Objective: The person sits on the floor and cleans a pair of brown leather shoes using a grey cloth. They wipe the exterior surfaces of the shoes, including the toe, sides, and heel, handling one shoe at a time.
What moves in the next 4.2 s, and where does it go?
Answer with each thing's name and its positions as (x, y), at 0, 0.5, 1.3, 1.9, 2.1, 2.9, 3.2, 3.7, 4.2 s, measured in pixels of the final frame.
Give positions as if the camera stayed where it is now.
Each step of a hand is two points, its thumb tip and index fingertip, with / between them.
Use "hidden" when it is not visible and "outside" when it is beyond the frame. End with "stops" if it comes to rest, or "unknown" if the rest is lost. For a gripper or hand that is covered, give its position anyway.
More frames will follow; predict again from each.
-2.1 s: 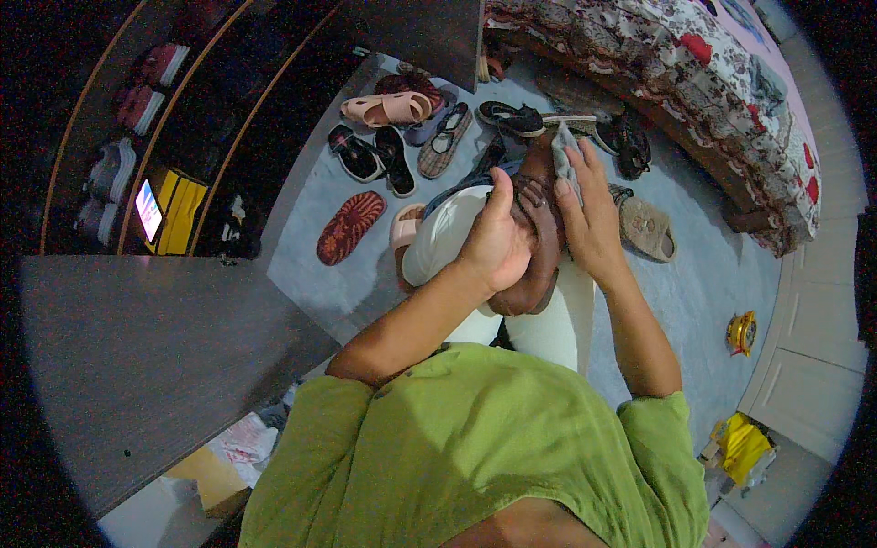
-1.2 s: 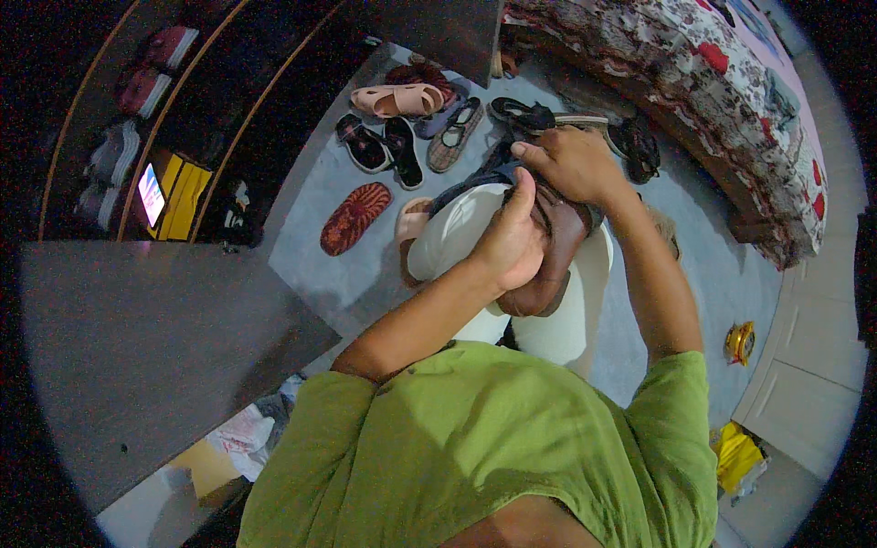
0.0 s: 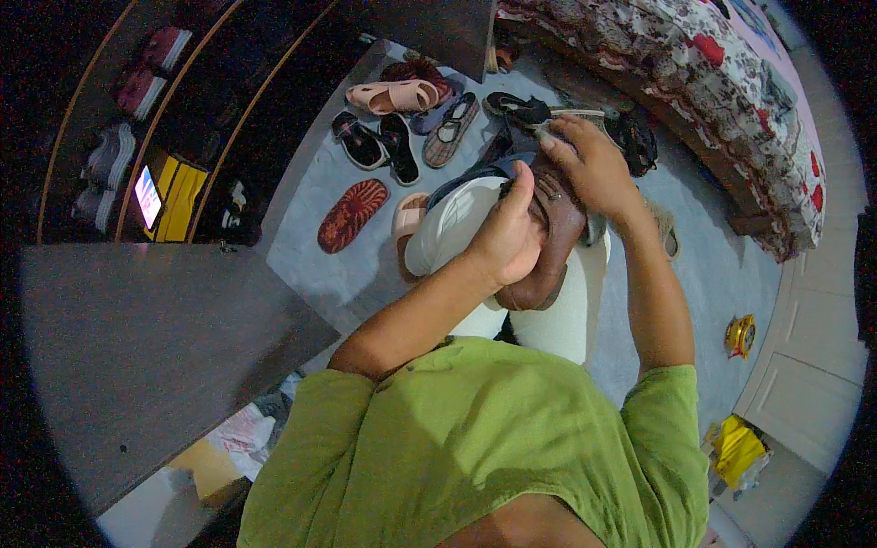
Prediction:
brown leather shoe: (559, 222) (560, 221) (553, 226) (543, 208) (534, 192) (531, 159) (536, 199) (526, 173) (527, 160)
grey cloth: (551, 138) (575, 135) (563, 147) (523, 107) (505, 86) (546, 168) (537, 126) (550, 145) (550, 160)
left hand: (515, 160)/(564, 166) (514, 160)/(565, 165) (512, 162)/(558, 165) (535, 189)/(539, 171) (515, 148)/(532, 143) (505, 134)/(552, 149) (505, 134)/(537, 136) (503, 134)/(543, 137) (506, 137)/(553, 145)
right hand: (547, 142)/(555, 126) (582, 149)/(583, 130) (558, 165)/(567, 135) (542, 121)/(516, 86) (519, 107)/(507, 75) (517, 237)/(543, 181) (526, 149)/(547, 113) (535, 192)/(559, 145) (524, 221)/(552, 166)

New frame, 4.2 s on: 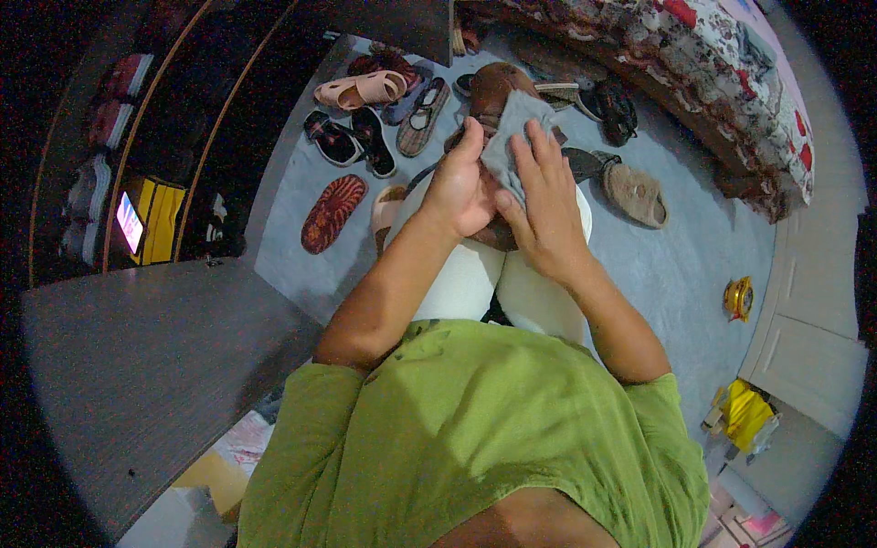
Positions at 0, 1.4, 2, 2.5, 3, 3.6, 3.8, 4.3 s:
brown leather shoe: (493, 137) (520, 183) (552, 145) (542, 183) (510, 182) (498, 157) (536, 165) (516, 169)
grey cloth: (517, 134) (487, 88) (542, 33) (633, 196) (546, 155) (545, 142) (588, 164) (546, 145)
left hand: (469, 115)/(520, 118) (477, 124)/(511, 117) (550, 145)/(560, 144) (567, 240)/(564, 201) (561, 250)/(567, 216) (545, 212)/(548, 199) (552, 188)/(546, 184) (551, 214)/(563, 195)
right hand: (496, 199)/(519, 140) (473, 93)/(487, 75) (522, 48)/(547, 36) (620, 191)/(626, 167) (526, 184)/(548, 160) (532, 189)/(548, 136) (549, 220)/(580, 160) (550, 169)/(556, 135)

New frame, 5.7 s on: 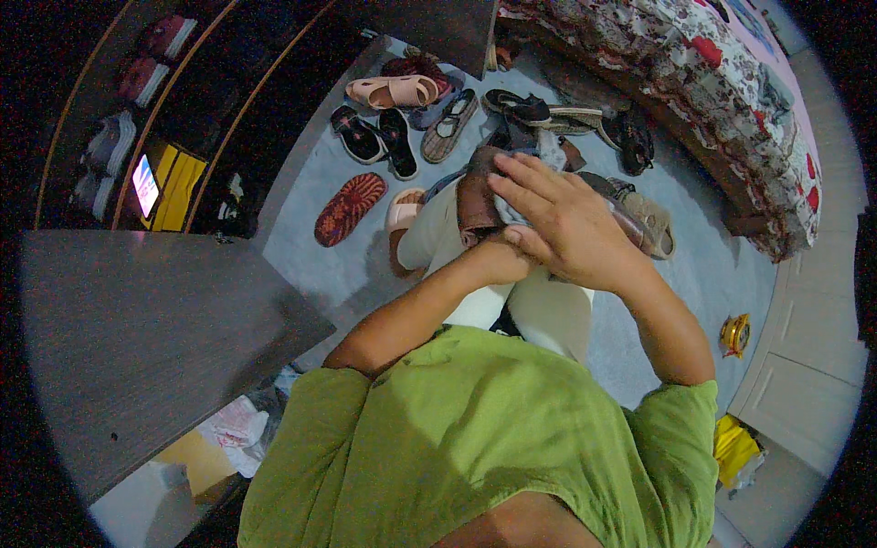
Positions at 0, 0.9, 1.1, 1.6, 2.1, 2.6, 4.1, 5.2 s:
brown leather shoe: (482, 199) (591, 219) (606, 223) (535, 209) (554, 229) (584, 229) (520, 204) (524, 196)
grey cloth: (523, 185) (464, 139) (474, 140) (584, 215) (632, 226) (670, 257) (534, 157) (530, 90)
left hand: (552, 255)/(560, 228) (544, 253)/(552, 225) (545, 254)/(554, 220) (570, 250)/(551, 256) (591, 302)/(568, 271) (612, 282)/(602, 258) (510, 160)/(530, 156) (506, 173)/(521, 164)
right hand: (512, 233)/(497, 178) (444, 217)/(446, 187) (470, 217)/(461, 177) (577, 239)/(585, 189) (606, 231)/(625, 197) (614, 178)/(632, 155) (531, 218)/(542, 164) (553, 100)/(537, 101)

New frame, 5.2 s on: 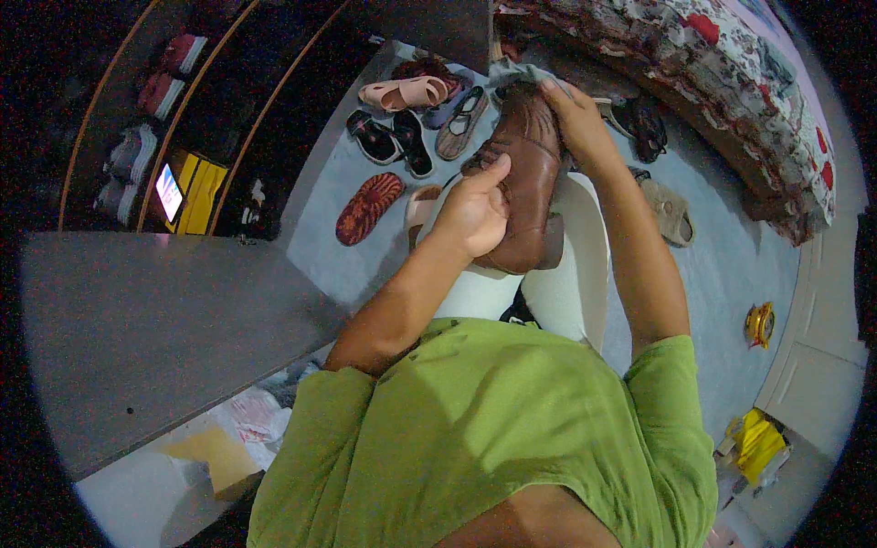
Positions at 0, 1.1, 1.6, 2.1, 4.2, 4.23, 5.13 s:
brown leather shoe: (526, 178) (514, 212) (534, 161) (559, 170) (348, 30) (343, 29) (332, 8)
grey cloth: (523, 77) (507, 114) (551, 72) (605, 101) (499, 169) (499, 166) (519, 164)
left hand: (506, 156)/(522, 148) (470, 133)/(510, 126) (517, 139)/(536, 132) (585, 208)/(576, 197) (327, 43)/(342, 40) (322, 37)/(337, 36) (319, 16)/(308, 9)
right hand: (546, 84)/(533, 87) (506, 167)/(507, 120) (549, 104)/(555, 71) (604, 137)/(610, 110) (513, 182)/(509, 181) (515, 181)/(510, 181) (540, 154)/(527, 174)

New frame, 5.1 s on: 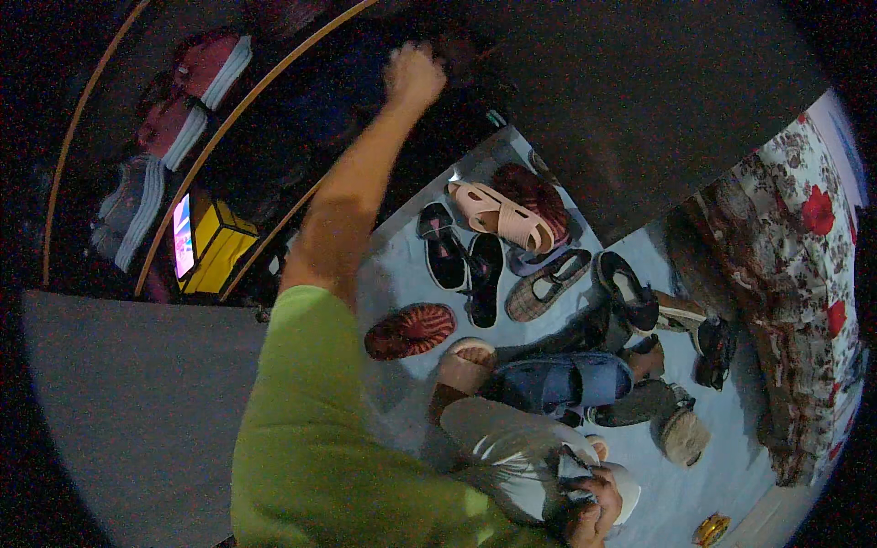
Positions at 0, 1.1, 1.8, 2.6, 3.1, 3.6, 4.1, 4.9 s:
brown leather shoe: (643, 359) (643, 359) (643, 359) (643, 359) (643, 362) (621, 354) (636, 351) (592, 536)
grey cloth: (575, 475) (576, 472) (576, 475) (563, 483) (569, 503) (576, 519) (592, 523) outside
left hand: (431, 65)/(419, 46) (368, 49)/(364, 34) (465, 79)/(461, 48) (536, 329)/(540, 317) (632, 365)/(640, 345) (621, 370)/(620, 356) (639, 357)/(640, 354) (549, 536)/(555, 526)
right hand: (597, 495)/(577, 480) (586, 498)/(579, 472) (588, 500)/(580, 471) (564, 524)/(561, 492) (559, 543)/(565, 513) outside/(581, 530) (612, 535)/(584, 515) outside/(654, 541)

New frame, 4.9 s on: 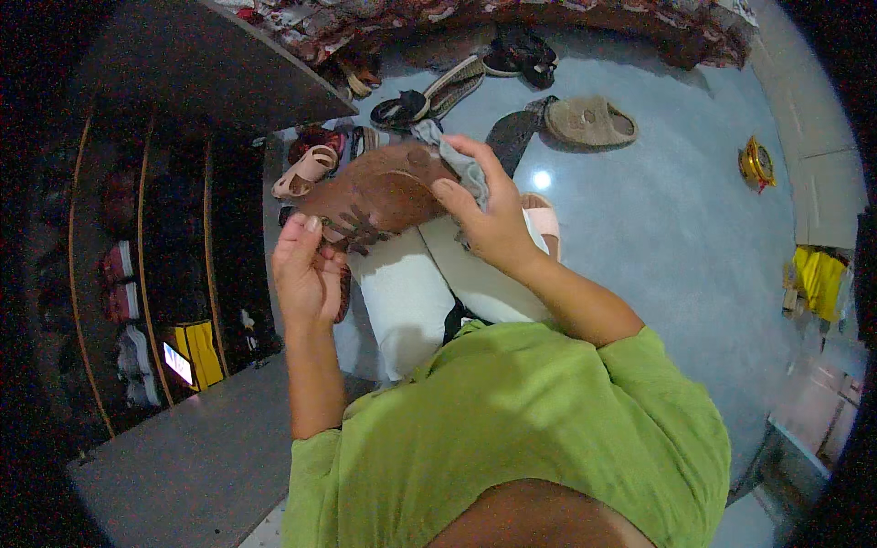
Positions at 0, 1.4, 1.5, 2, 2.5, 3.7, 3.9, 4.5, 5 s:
brown leather shoe: (377, 196) (397, 206) (400, 205) (392, 205) (396, 215) (403, 227) (401, 234) (388, 233) (421, 274)
grey cloth: (459, 164) (498, 202) (509, 201) (401, 160) (388, 180) (360, 192) (361, 215) (402, 180) (349, 217)
left hand: (310, 219)/(313, 212) (400, 172)/(430, 161) (399, 171)/(429, 159) (370, 158)/(414, 146) (343, 170)/(407, 142) (358, 189)/(411, 158) (365, 212)/(414, 172) (381, 218)/(398, 197) (421, 244)/(416, 208)
right hand: (439, 187)/(451, 140) (409, 139)/(431, 139) (400, 133)/(428, 141) (407, 215)/(402, 162) (365, 169)/(384, 168) (364, 179)/(372, 178) (345, 200)/(358, 205) (408, 204)/(412, 173) (384, 249)/(356, 218)

